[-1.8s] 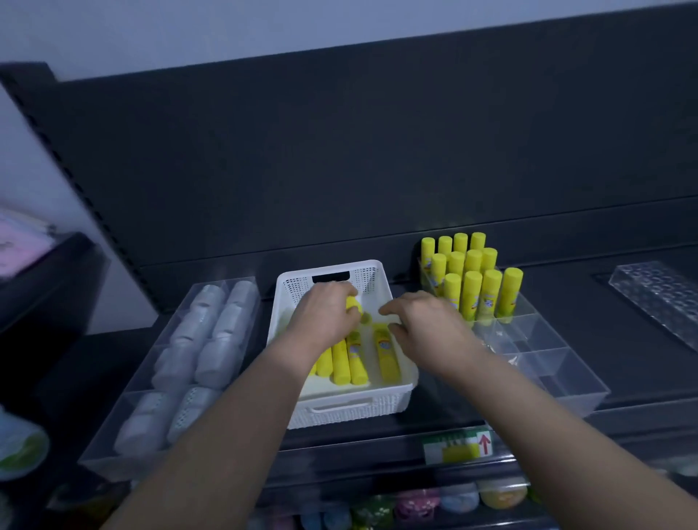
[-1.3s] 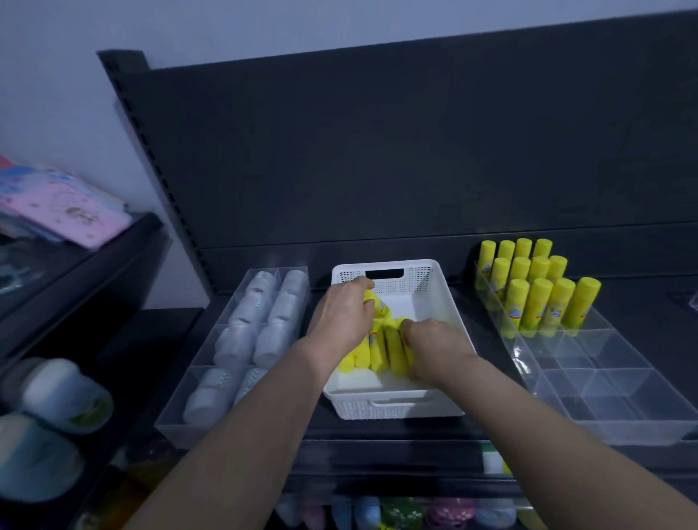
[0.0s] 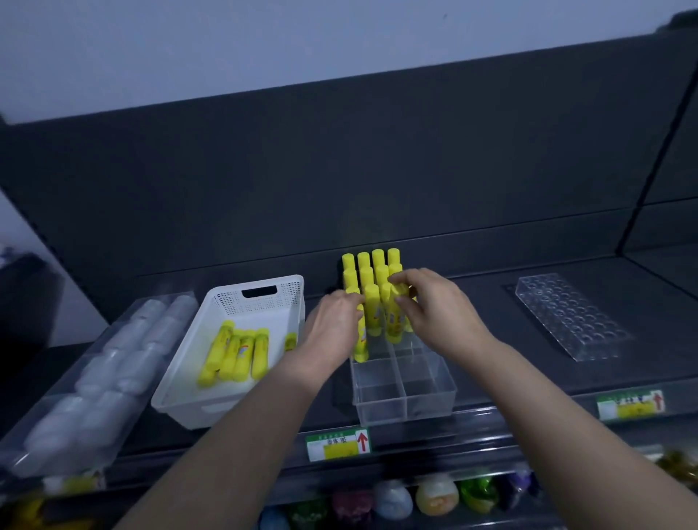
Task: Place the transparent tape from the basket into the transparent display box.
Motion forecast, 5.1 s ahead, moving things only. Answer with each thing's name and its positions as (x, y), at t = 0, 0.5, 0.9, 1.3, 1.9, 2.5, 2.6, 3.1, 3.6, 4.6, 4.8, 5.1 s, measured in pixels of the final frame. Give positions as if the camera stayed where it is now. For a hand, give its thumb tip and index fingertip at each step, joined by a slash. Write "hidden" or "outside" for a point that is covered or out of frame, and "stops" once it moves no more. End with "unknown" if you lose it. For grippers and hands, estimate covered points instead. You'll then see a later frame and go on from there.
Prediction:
yellow glue stick: (395, 315) (378, 329) (376, 339) stops
yellow glue stick: hidden hidden hidden hidden (277, 344) (217, 312) (216, 314) (251, 271) (399, 285) (400, 335) stops
yellow glue stick: hidden hidden hidden hidden hidden (256, 346) (257, 345) (285, 292) (446, 304) (418, 327) (415, 334) (415, 334)
left hand: (360, 306)/(363, 294) (331, 308)/(333, 289) (258, 313)/(271, 296) (266, 377)/(272, 352) (266, 352)/(268, 343) (200, 306)/(208, 288) (198, 306)/(206, 288) (228, 268)/(235, 248) (389, 263)/(394, 249) (347, 292)/(361, 280) (304, 293)/(319, 275) (220, 337)/(235, 321)
right hand: (398, 295)/(389, 274) (377, 309)/(367, 293) (347, 306)/(337, 292) (295, 343)/(280, 337) (284, 340)/(280, 333) (238, 368)/(253, 345) (246, 359)/(256, 340) (280, 269)/(283, 253) (450, 281)/(442, 263) (418, 306)/(406, 285) (382, 291)/(370, 273) (297, 332)/(283, 321)

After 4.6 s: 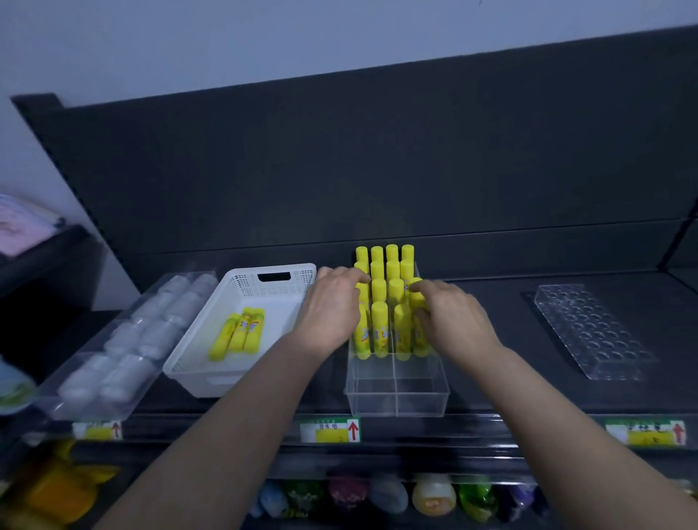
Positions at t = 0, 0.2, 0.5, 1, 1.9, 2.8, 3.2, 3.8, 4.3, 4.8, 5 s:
yellow glue stick: hidden hidden hidden (263, 341) (247, 301) (289, 287) (368, 339) (368, 359) stops
yellow glue stick: (290, 346) (290, 346) (290, 346) (290, 346) (278, 331) (311, 302) (403, 336) (377, 350) (378, 361) stops
left hand: (350, 284)/(366, 273) (308, 280)/(325, 264) (229, 316)/(244, 302) (239, 353)/(245, 332) (220, 291)/(230, 283) (255, 263)/(269, 249) (354, 309)/(361, 294) (332, 326)/(342, 303) (274, 313)/(287, 296) (189, 314)/(206, 302) (189, 305)/(206, 295)
right hand: (421, 304)/(412, 282) (382, 285)/(373, 267) (297, 318)/(286, 305) (273, 317)/(269, 306) (273, 348)/(274, 331) (308, 286)/(314, 262) (399, 317)/(398, 289) (374, 331)/(367, 307) (330, 317)/(325, 297) (245, 329)/(241, 323) (230, 331)/(242, 323)

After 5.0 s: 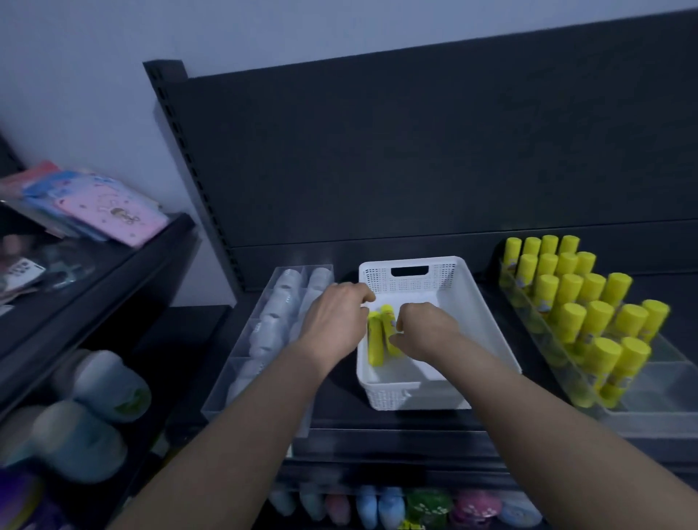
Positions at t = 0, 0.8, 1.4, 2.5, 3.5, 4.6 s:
yellow glue stick: (375, 339) (393, 330) (406, 324) (687, 367) (663, 363) (566, 371)
yellow glue stick: (389, 331) (464, 313) (467, 317) outside outside (598, 371)
left hand: (360, 303)/(371, 292) (387, 329)/(394, 325) (403, 311)/(394, 294) outside outside/(682, 307) (625, 394)/(585, 349)
right hand: (395, 333)/(401, 324) (476, 303)/(465, 278) (485, 305)/(468, 281) outside outside outside

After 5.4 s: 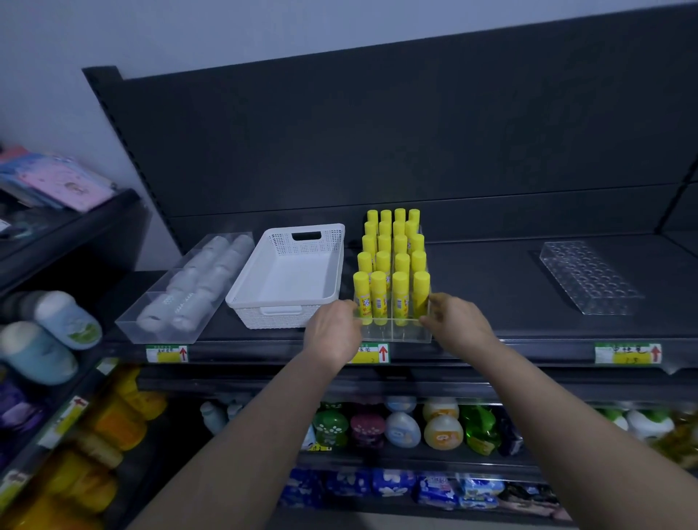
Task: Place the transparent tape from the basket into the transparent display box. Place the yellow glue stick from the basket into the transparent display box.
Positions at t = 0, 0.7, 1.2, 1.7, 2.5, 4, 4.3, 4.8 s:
small white perforated basket: (290, 276) (290, 276) (290, 276) (284, 275) (272, 274) outside outside outside
clear divided display box: (393, 298) (367, 298) (376, 288) stops
left hand: (354, 317)/(354, 325) (316, 322)/(323, 326) (297, 297)/(303, 284) (219, 292)/(219, 294) (192, 289)/(209, 275) outside outside outside
right hand: (423, 313)/(432, 303) (390, 311)/(399, 298) (380, 288)/(395, 268) (299, 307)/(297, 299) (282, 291)/(272, 285) outside outside outside

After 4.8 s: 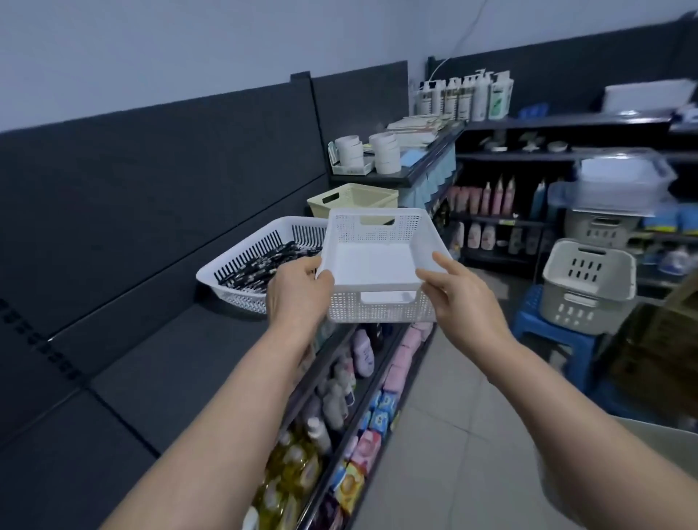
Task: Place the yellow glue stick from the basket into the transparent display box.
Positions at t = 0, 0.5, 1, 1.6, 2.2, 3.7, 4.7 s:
small white perforated basket: (382, 264) (381, 170) (366, 166) (368, 176) (370, 178) hidden hidden
white slotted basket of black pens: (265, 262) (265, 262) (265, 262) (265, 262) (285, 258) (168, 375) (88, 443)
left hand: (324, 276)/(332, 264) (344, 186)/(352, 181) (338, 169)/(337, 180) (348, 191)/(347, 190) (280, 250)/(263, 255) (153, 408)/(85, 455) outside
right hand: (426, 286)/(418, 269) (411, 178)/(402, 172) (386, 164)/(379, 161) (382, 179)/(372, 175) (328, 222)/(317, 212) (221, 299)/(210, 280) (101, 420)/(87, 415)

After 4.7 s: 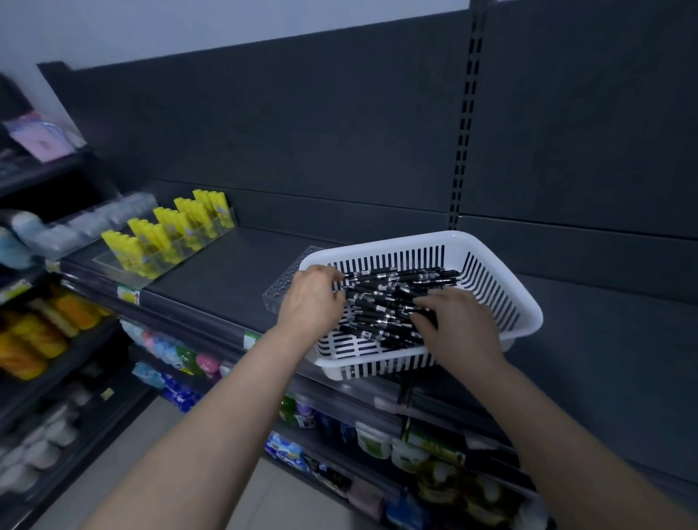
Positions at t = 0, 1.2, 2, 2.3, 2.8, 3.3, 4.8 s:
white slotted basket of black pens: (406, 304) (380, 307) (372, 305) (359, 301) (360, 300) (381, 300) (365, 290)
left hand: (337, 286)/(338, 272) (323, 244)/(329, 237) (322, 262)/(325, 248) (305, 266)/(306, 256) (305, 273)/(293, 266) (341, 285)/(331, 265) (294, 242)/(305, 237)
right hand: (411, 311)/(414, 295) (358, 292)/(373, 275) (394, 317)/(423, 291) (408, 317)/(417, 279) (412, 299)/(418, 267) (416, 321)/(440, 304) (315, 250)/(316, 241)

